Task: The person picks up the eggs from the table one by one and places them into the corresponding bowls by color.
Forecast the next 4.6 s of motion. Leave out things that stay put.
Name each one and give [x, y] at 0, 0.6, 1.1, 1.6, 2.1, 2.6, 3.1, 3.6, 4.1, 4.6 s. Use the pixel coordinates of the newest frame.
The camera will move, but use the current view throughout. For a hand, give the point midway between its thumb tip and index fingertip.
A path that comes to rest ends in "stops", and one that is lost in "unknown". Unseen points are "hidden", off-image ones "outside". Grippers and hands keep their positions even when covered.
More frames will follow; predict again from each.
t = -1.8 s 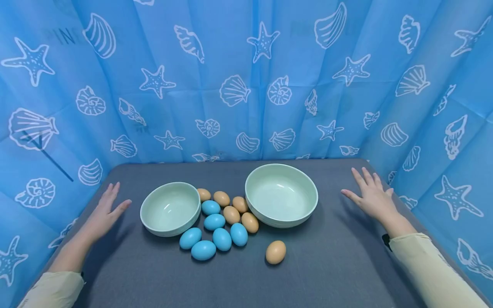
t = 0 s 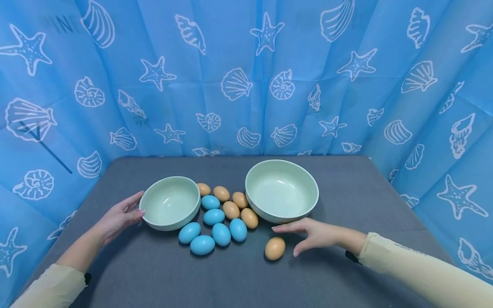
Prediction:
brown egg: [274, 248] [274, 248] [270, 248] [257, 238] [237, 215] [216, 203] [195, 196] [178, 193] [163, 195] [155, 204]
right hand: [288, 241] [276, 246] [272, 247] [259, 237] [240, 213] [220, 199] [200, 192] [185, 189] [170, 193] [163, 203]

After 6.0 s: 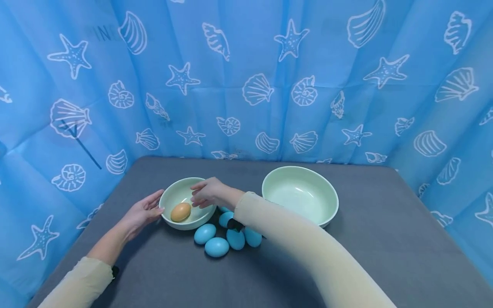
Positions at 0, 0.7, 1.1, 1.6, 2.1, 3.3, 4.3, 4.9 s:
brown egg: [265, 227] [265, 227] [265, 227] [265, 227] [266, 225] [268, 229] [270, 230] [257, 214]
right hand: [195, 195] [235, 185] [255, 198] [264, 217] [268, 227] [271, 230] [274, 229] [262, 211]

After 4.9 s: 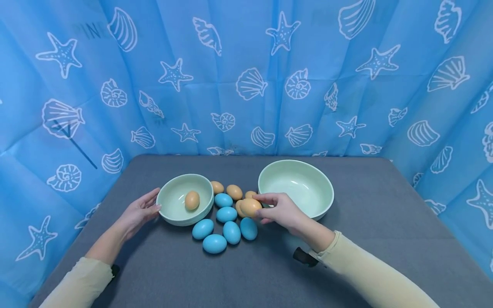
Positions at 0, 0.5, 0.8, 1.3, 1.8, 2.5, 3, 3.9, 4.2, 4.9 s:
brown egg: [251, 208] [234, 197] [224, 193] [208, 190] [193, 194] [183, 196] [175, 200] [179, 211] [181, 211] [187, 207]
right hand: [258, 205] [241, 194] [231, 189] [216, 186] [202, 188] [191, 191] [183, 196] [188, 206] [191, 207] [208, 191]

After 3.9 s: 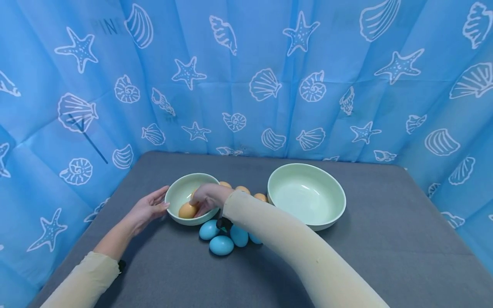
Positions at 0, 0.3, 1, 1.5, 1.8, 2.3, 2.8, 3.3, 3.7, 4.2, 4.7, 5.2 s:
right hand: [196, 205] [199, 207] [217, 191] [237, 176] [236, 174] [233, 174] [231, 176] [230, 182] [229, 184] [230, 187] [231, 183] [234, 173]

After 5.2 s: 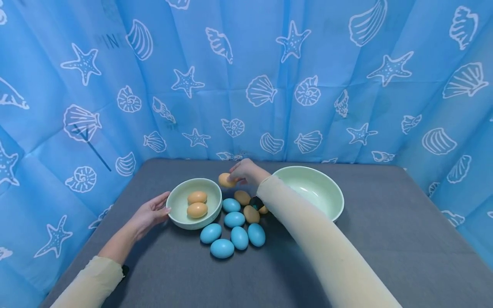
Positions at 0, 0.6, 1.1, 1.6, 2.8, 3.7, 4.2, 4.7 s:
brown egg: [227, 180] [220, 178] [208, 187] [201, 201] [195, 206] [198, 206] [202, 205] [202, 205]
right hand: [233, 177] [228, 175] [216, 183] [207, 198] [199, 212] [199, 213] [204, 200] [223, 179]

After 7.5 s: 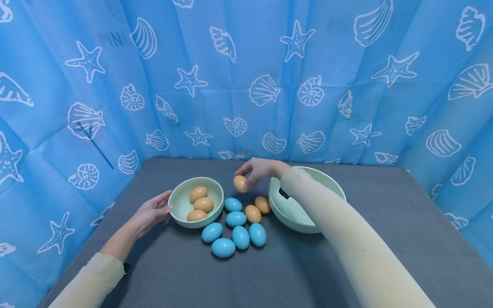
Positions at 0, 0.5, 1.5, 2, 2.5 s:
brown egg: [241, 183] [231, 179] [207, 184] [196, 189] [190, 196]
right hand: [243, 181] [234, 176] [212, 181] [201, 187] [193, 194]

